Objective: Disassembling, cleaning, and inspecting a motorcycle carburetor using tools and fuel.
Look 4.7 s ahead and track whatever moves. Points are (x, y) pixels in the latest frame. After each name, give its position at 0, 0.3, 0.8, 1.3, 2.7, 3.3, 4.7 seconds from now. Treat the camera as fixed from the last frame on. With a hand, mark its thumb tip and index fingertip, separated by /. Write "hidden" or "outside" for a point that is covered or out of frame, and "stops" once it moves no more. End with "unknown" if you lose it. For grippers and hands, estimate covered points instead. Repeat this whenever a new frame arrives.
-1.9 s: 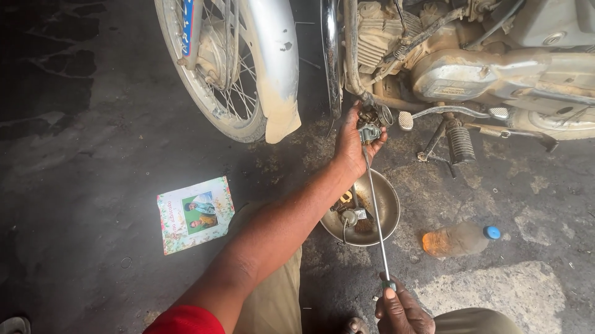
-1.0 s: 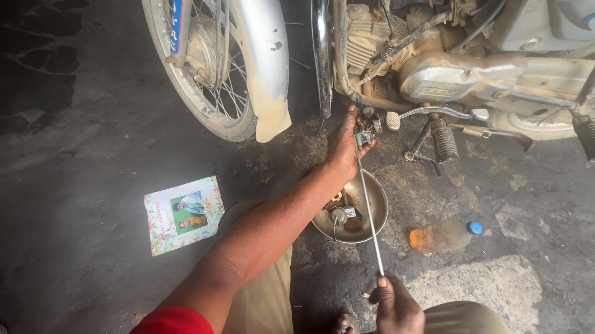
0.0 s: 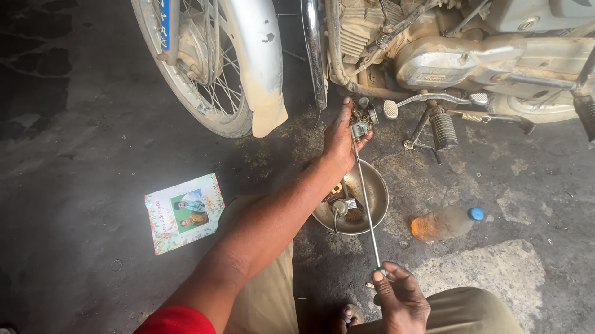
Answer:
metal carburetor body: (363, 119) (369, 120) (376, 123) (378, 132) (359, 120) (342, 113) (346, 115)
long green-handled screwdriver: (371, 227) (372, 230) (433, 145) (408, 123) (365, 167) (375, 224) (358, 226)
left hand: (350, 101)/(360, 111) (354, 101)/(364, 111) (359, 101)/(375, 108) (364, 108)/(372, 116) (344, 98)/(353, 110) (329, 92)/(339, 97) (336, 93)/(344, 97)
right hand: (382, 273)/(379, 267) (369, 274)/(375, 268) (385, 175)/(387, 173) (371, 152)/(385, 145) (357, 182)/(356, 172) (389, 274)/(390, 261) (359, 268)/(370, 257)

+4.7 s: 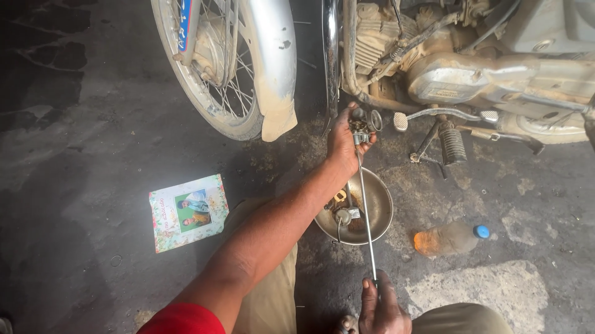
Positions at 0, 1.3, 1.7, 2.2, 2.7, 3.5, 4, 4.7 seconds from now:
metal carburetor body: (363, 127) (370, 127) (387, 140) (385, 150) (384, 153) (384, 152) (385, 151) (369, 142)
long green-handled screwdriver: (369, 239) (365, 249) (433, 123) (420, 135) (415, 143) (415, 147) (413, 151) (395, 194)
left hand: (355, 104)/(363, 109) (360, 103)/(368, 110) (376, 116)/(385, 125) (376, 126)/(380, 136) (375, 128)/(379, 138) (374, 127)/(379, 138) (374, 126)/(380, 137) (360, 117)/(373, 133)
right hand: (369, 283)/(381, 273) (366, 294)/(360, 287) (390, 162)/(398, 163) (378, 166)/(389, 163) (379, 168)/(391, 164) (381, 169)/(391, 165) (380, 170)/(391, 167) (384, 200)/(379, 206)

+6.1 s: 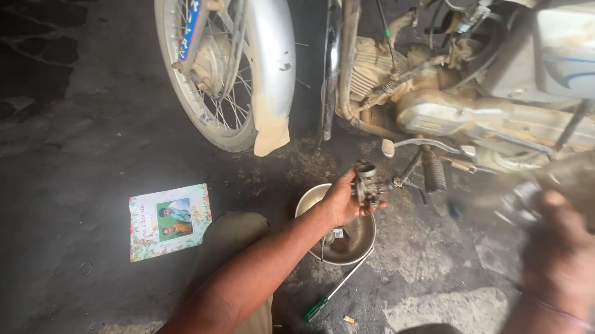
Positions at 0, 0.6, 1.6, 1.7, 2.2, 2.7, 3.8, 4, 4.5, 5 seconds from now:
metal carburetor body: (368, 186) (367, 197) (378, 204) (378, 205) (379, 205) (377, 200) (377, 190) (381, 189) (372, 191) (376, 193)
plastic fuel bottle with blue cap: (539, 193) (497, 179) (487, 182) (487, 183) (487, 181) (496, 163) (488, 160) (491, 164) (495, 163) (488, 165)
left hand: (359, 160)/(381, 178) (375, 212)/(374, 188) (382, 222)/(385, 200) (382, 222)/(385, 200) (382, 223)/(386, 201) (382, 186)/(384, 193) (385, 206)/(384, 183) (387, 205)/(387, 187) (375, 189)/(377, 187) (384, 182)/(385, 189)
right hand: (518, 197)/(525, 185) (433, 190)/(461, 173) (421, 192)/(453, 176) (421, 191)/(455, 176) (422, 191)/(454, 175) (427, 177)/(461, 157) (429, 172)/(471, 153) (429, 172)/(483, 152) (427, 172)/(481, 154) (424, 177)/(465, 158)

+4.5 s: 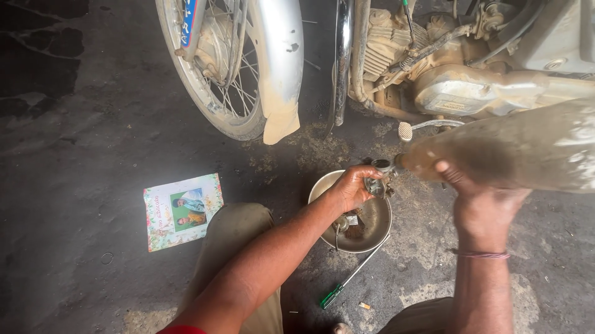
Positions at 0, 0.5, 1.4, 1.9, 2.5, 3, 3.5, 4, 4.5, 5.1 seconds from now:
metal carburetor body: (377, 179) (382, 180) (376, 178) (371, 173) (377, 171) (377, 172) (382, 171) (375, 171) (377, 180) (392, 175)
plastic fuel bottle with blue cap: (513, 149) (507, 151) (488, 146) (490, 153) (494, 150) (496, 149) (504, 155) (500, 152) (500, 151) (538, 172)
left hand: (380, 177)/(382, 174) (390, 169)/(391, 176) (388, 182)/(383, 169) (371, 152)/(380, 167) (370, 153)/(380, 163) (370, 152)/(381, 164) (390, 194)/(383, 161) (368, 156)/(378, 168) (388, 182)/(372, 166) (400, 170)/(400, 174)
right hand: (435, 160)/(497, 138) (432, 165)/(478, 143) (419, 167)/(469, 145) (426, 165)/(488, 137) (425, 161)/(481, 136) (425, 163)/(481, 137) (452, 162)/(513, 140) (440, 160)/(480, 144) (441, 163)/(490, 139) (556, 167)/(527, 158)

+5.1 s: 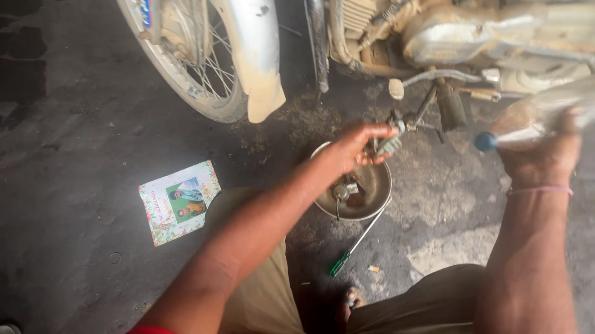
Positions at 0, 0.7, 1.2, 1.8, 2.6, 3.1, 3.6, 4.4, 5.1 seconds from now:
metal carburetor body: (388, 139) (384, 132) (371, 126) (362, 132) (367, 131) (355, 140) (347, 142) (368, 136) (372, 141)
plastic fuel bottle with blue cap: (544, 116) (464, 197) stops
flat dark metal blade: hidden hidden hidden hidden (426, 119) (414, 135) (387, 147) (424, 143) (433, 130)
left hand: (395, 133)/(395, 136) (386, 129)/(388, 128) (374, 123)/(376, 123) (364, 127)/(366, 123) (381, 123)/(381, 124) (352, 129)/(361, 128) (347, 123)/(352, 124) (376, 141)/(374, 122) (388, 155)/(379, 138)
right hand: (564, 108)/(531, 103) (438, 189)/(442, 186) (364, 197)/(364, 190) (342, 180)/(347, 186) (414, 137)/(399, 146) (372, 141)/(374, 133) (358, 151)/(359, 143) (384, 130)/(384, 122) (392, 135)/(392, 129)

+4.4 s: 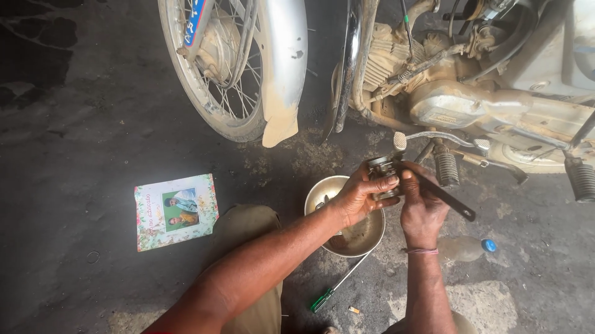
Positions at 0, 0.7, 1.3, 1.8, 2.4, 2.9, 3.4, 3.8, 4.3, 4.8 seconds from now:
metal carburetor body: (384, 177) (386, 182) (390, 190) (378, 185) (396, 192) (389, 192) (388, 192) (387, 190) (397, 188) (396, 183)
flat dark metal blade: (437, 192) (447, 181) (442, 184) (404, 182) (449, 182) (421, 184) (434, 182) (428, 179) (467, 194) (461, 199)
left hand: (394, 183)/(390, 165) (403, 198)/(391, 180) (393, 218)/(393, 184) (380, 214)/(385, 182) (398, 221)/(393, 176) (395, 214)/(395, 169) (383, 217)/(386, 166) (391, 216)/(381, 171) (401, 218)/(400, 167) (408, 208)/(402, 166)
right hand: (402, 174)/(402, 167) (408, 180)/(408, 174) (408, 185)/(408, 180) (388, 188)/(387, 185) (406, 187)/(406, 182) (405, 186)/(407, 182) (409, 183)/(409, 182) (407, 182)/(406, 182) (428, 186)/(432, 178) (423, 186)/(425, 181)

